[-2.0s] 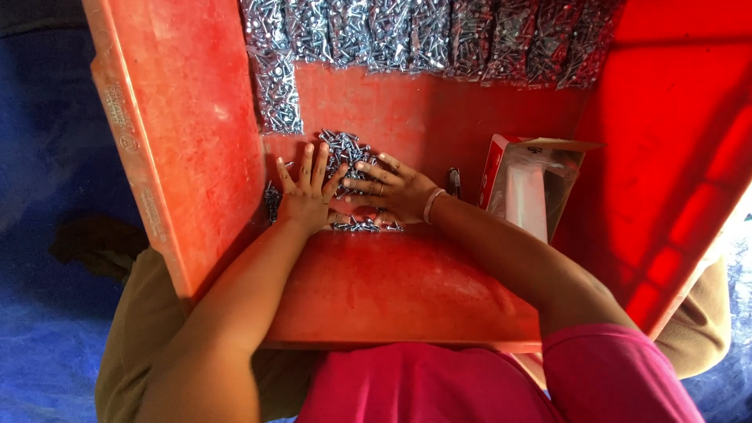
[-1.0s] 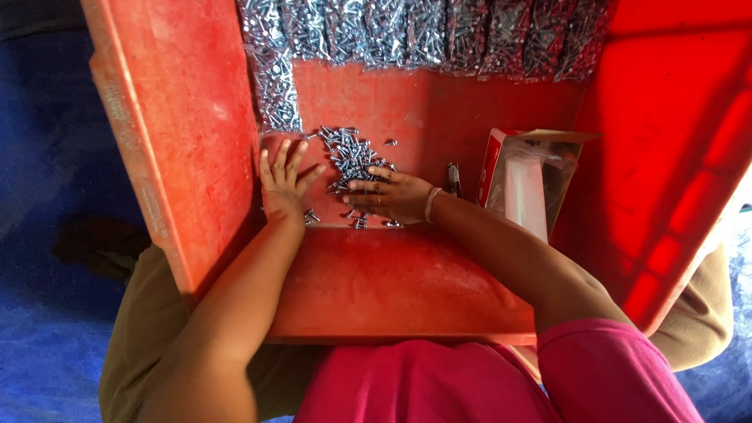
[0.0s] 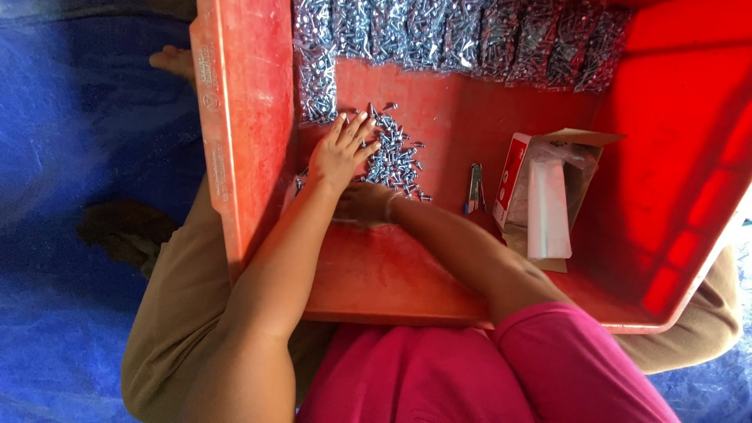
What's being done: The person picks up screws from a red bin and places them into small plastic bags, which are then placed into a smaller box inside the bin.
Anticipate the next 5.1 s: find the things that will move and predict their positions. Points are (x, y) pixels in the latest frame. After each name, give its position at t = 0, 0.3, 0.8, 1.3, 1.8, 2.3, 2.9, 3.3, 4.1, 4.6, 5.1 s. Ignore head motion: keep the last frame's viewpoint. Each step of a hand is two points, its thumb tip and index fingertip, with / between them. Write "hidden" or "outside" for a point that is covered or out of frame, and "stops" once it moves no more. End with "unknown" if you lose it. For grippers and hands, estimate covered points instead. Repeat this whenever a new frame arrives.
pile of loose silver screws: (389, 155) (391, 154) (381, 155) (381, 155) (381, 155) (381, 155) (388, 152) (391, 155) (393, 159) (391, 162) (403, 171)
left hand: (356, 155)/(378, 142) (358, 154)/(377, 142) (320, 169)/(331, 148) (341, 187)/(349, 122) (337, 183)/(341, 117) (323, 183)/(335, 115) (315, 166)/(350, 120) (352, 161)/(380, 137) (401, 202)/(385, 136) (400, 183)/(369, 127) (405, 184)/(386, 130)
right hand: (353, 217)/(335, 218) (376, 226)/(353, 212) (339, 221)/(329, 217) (342, 214)/(331, 209) (342, 191)/(328, 180) (348, 200)/(333, 187) (334, 203)/(326, 161) (373, 224)/(355, 210) (398, 190)/(388, 135) (375, 169)/(371, 108) (388, 192)/(385, 131)

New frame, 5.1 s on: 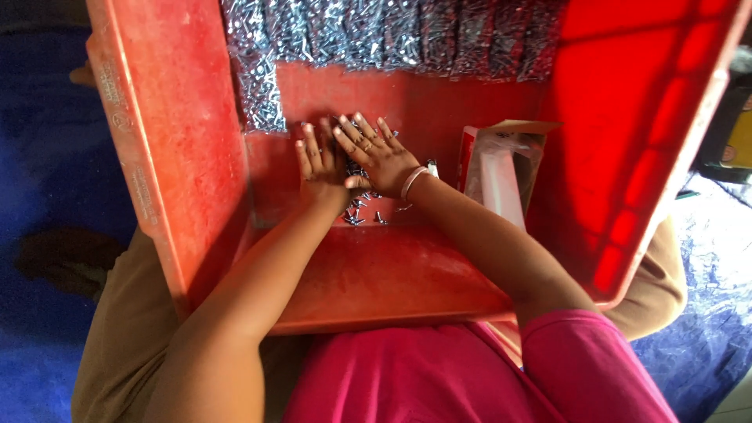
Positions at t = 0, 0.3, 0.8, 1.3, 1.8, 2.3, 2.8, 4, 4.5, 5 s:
pile of loose silver screws: (358, 170) (371, 158) (369, 182) stops
small clear plastic bag: hidden hidden hidden hidden (503, 216) (515, 225) (522, 228) (512, 246) (379, 183) (365, 156)
left hand: (364, 183)/(338, 130) (394, 190)/(369, 140) (477, 241)/(477, 227) (487, 210)/(493, 209) (479, 225)/(488, 230) (512, 231)/(509, 233) (518, 234)/(531, 234) (511, 232)/(498, 230) (387, 162)/(383, 152) (372, 155)/(365, 145)
right hand: (344, 193)/(336, 131) (441, 169)/(429, 138) (500, 241)/(503, 227) (501, 207)/(502, 198) (520, 234)/(510, 231) (516, 251)/(524, 221) (523, 236)/(541, 222) (504, 256)/(531, 218) (396, 167)/(400, 148) (381, 146)/(389, 137)

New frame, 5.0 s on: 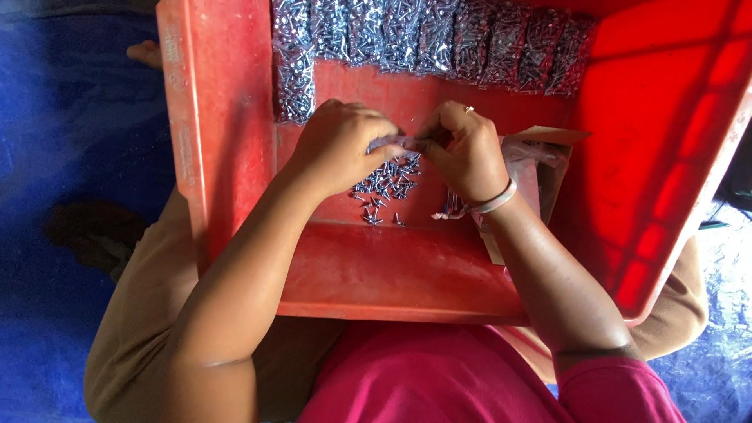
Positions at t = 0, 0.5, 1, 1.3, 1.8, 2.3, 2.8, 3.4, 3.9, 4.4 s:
left hand: (401, 149)/(395, 140) (382, 145)/(388, 143) (410, 152)/(399, 140) (393, 142)/(391, 136) (397, 145)/(397, 145) (387, 156)/(399, 153) (390, 154)/(397, 144) (375, 153)/(381, 140) (382, 155)/(387, 146) (395, 156)/(395, 159)
right hand: (410, 142)/(419, 133) (399, 158)/(412, 130) (405, 158)/(412, 143) (406, 158)/(414, 141) (396, 159)/(407, 131) (411, 153)/(411, 135) (417, 154)/(411, 144) (398, 160)/(392, 144) (416, 154)/(405, 137) (405, 155)/(399, 133)

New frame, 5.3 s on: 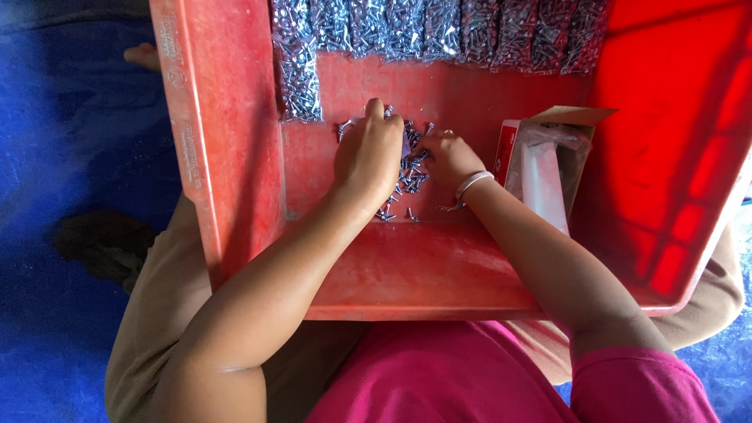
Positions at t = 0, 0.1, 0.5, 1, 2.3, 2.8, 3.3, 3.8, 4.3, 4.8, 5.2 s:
left hand: (386, 141)/(392, 134) (393, 140)/(397, 132) (389, 140)/(400, 136) (391, 146)/(408, 122) (393, 149)/(411, 127) (395, 153)/(414, 130) (396, 148)/(410, 126) (382, 143)/(392, 145) (388, 143)/(394, 148) (389, 139)/(405, 130) (383, 143)/(396, 129)
right hand: (423, 161)/(416, 153) (428, 167)/(423, 154) (422, 153)/(418, 147) (415, 136)/(414, 128) (433, 138)/(431, 131) (421, 139)/(421, 128) (433, 162)/(424, 160) (429, 150)/(424, 140) (414, 156)/(413, 142) (444, 114)/(442, 104) (419, 174)/(418, 164)

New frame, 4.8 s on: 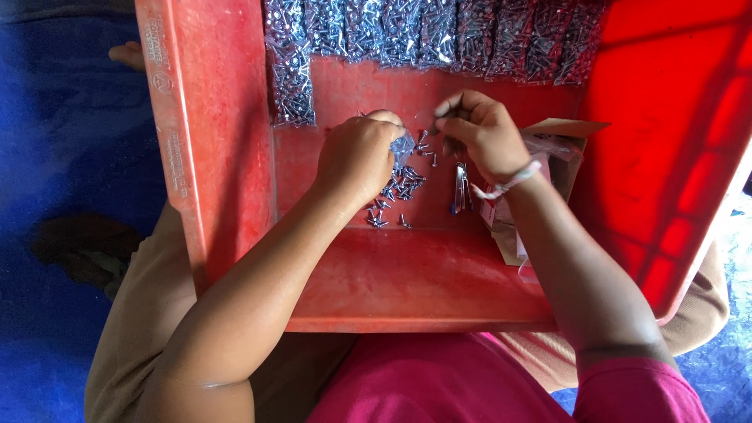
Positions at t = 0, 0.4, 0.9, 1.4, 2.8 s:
right hand: (439, 123)/(437, 113) (413, 180)/(411, 170) (414, 150)/(421, 139) (409, 149)/(408, 152) (404, 175)/(408, 165)

